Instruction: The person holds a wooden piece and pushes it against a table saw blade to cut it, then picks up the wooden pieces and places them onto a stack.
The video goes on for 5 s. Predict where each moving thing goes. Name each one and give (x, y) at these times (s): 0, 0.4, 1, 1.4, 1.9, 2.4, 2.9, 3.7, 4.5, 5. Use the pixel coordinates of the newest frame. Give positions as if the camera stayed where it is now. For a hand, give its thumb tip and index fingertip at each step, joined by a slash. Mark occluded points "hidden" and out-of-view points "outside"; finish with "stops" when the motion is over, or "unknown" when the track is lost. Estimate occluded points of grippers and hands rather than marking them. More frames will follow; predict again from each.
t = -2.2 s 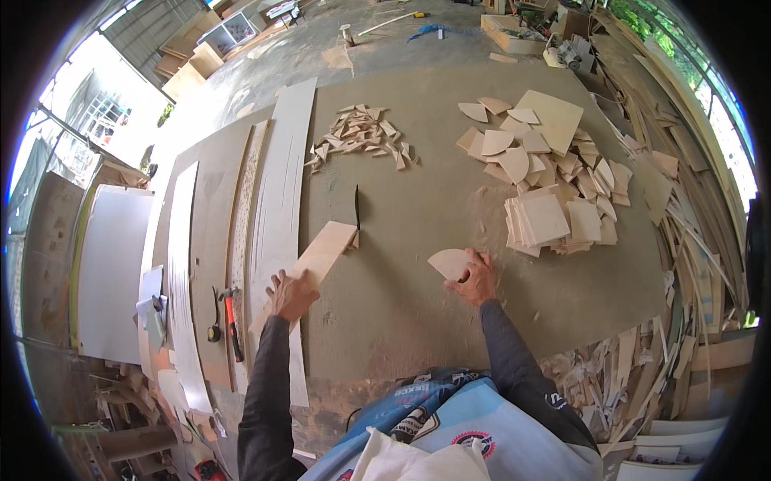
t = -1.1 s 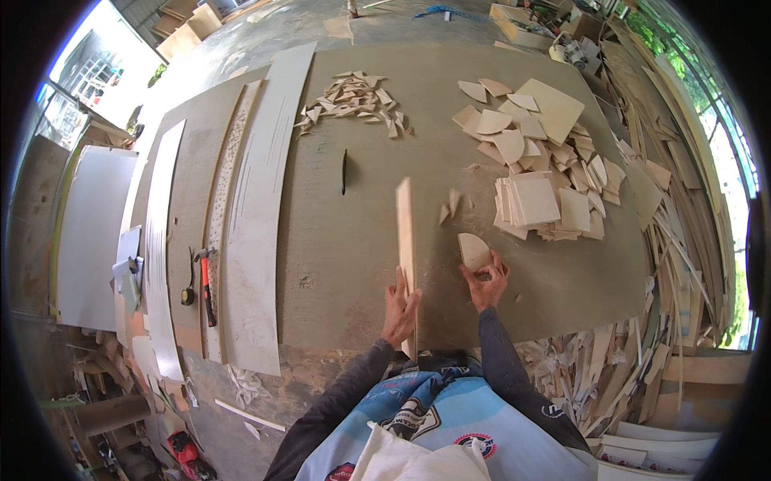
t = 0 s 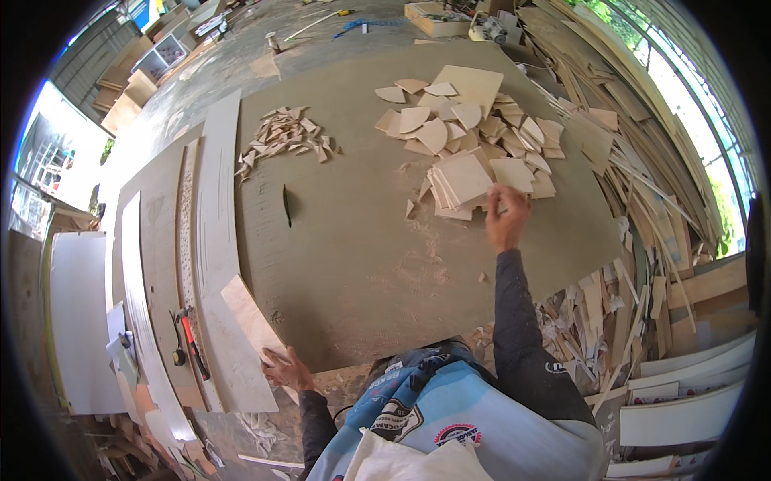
square plywood piece: (512, 174) (510, 175) (398, 248) (339, 239) (343, 241) (315, 231) stops
right hand: (488, 195)/(492, 197) (514, 199)/(510, 162) (393, 270)/(407, 225) (335, 261)/(356, 263) (348, 262)/(354, 236) (329, 248)/(319, 223) stops

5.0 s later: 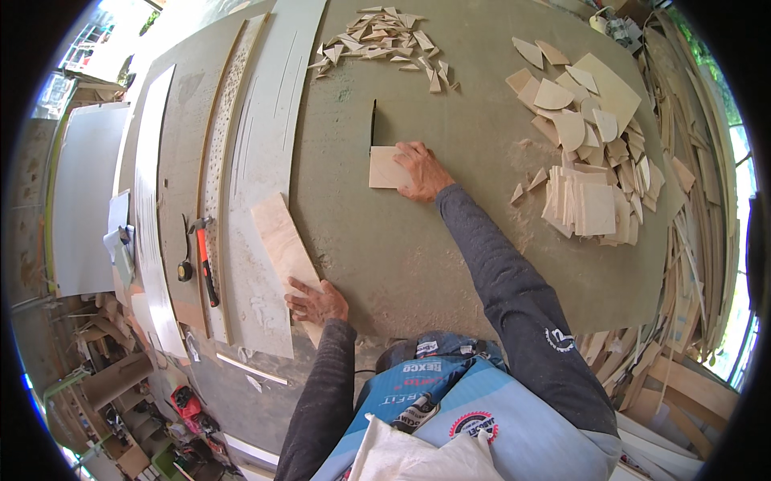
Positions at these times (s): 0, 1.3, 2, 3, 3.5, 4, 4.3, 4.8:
square plywood piece: (390, 167) (390, 164) (389, 166) (387, 162) (385, 158) (385, 155) (386, 154) (386, 148)
right hand: (403, 189)/(398, 157) (403, 186)/(396, 155) (399, 190)/(396, 159) (395, 187)/(395, 157) (393, 182)/(395, 153) (391, 177)/(394, 150) (394, 179)/(394, 150) (394, 171)/(395, 143)

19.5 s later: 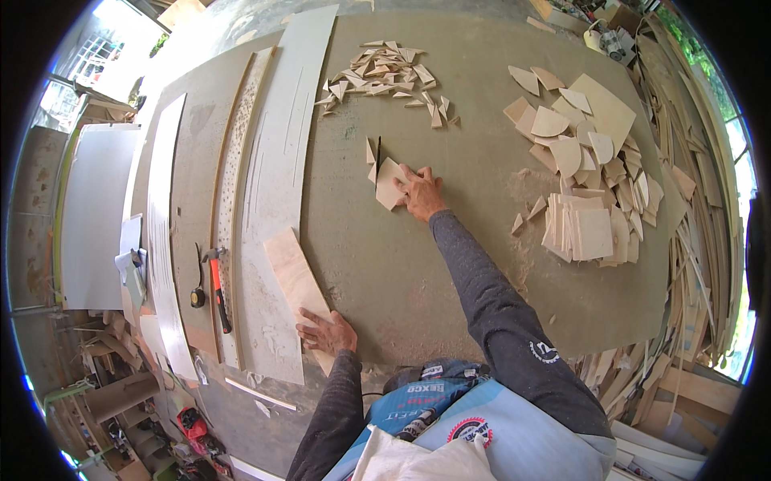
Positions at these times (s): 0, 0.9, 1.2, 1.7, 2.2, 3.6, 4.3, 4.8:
square plywood piece: (393, 184) (392, 184) (392, 182) (391, 184) (392, 182) (393, 175) (396, 167) (393, 178)
right hand: (398, 205)/(394, 184) (397, 205)/(394, 184) (395, 203)/(394, 182) (399, 205)/(393, 186) (396, 203)/(395, 182) (395, 196)/(396, 177) (394, 186)/(397, 167) (395, 197)/(395, 179)

